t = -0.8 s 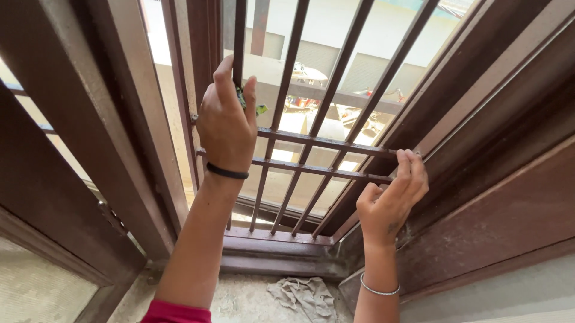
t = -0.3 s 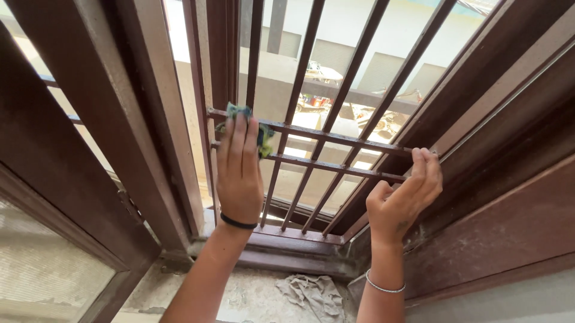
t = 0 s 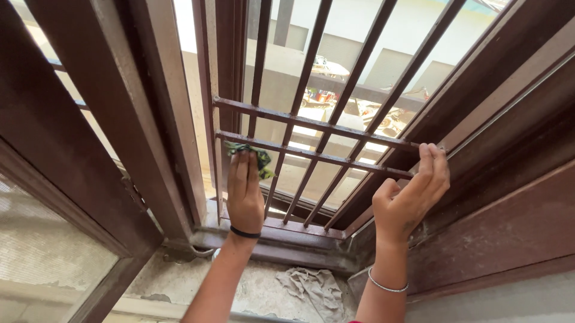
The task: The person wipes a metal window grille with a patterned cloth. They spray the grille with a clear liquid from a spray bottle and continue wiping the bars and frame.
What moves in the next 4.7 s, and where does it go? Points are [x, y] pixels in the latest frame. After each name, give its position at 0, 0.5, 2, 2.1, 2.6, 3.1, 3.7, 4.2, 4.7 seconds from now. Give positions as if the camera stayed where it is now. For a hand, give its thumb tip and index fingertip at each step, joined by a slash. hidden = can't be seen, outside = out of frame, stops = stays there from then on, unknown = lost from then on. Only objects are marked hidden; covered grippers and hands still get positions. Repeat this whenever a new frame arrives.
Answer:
green patterned cloth: [252, 158] [245, 161] [324, 49] [309, 82] [282, 151] [286, 164] [270, 212] [290, 205] [394, 51]
left hand: [251, 177]/[251, 157] [254, 157]/[239, 145] [328, 66]/[339, 38] [317, 98]/[321, 75] [282, 174]/[286, 154] [285, 168]/[276, 163] [270, 223]/[257, 211] [285, 216]/[277, 192] [372, 59]/[421, 29]
right hand: [401, 185]/[422, 146] [399, 183]/[422, 144] [408, 189]/[428, 151] [407, 189]/[428, 150] [403, 188]/[422, 152] [396, 186]/[423, 154] [393, 184]/[423, 155] [340, 210]/[353, 193] [282, 235]/[299, 211]

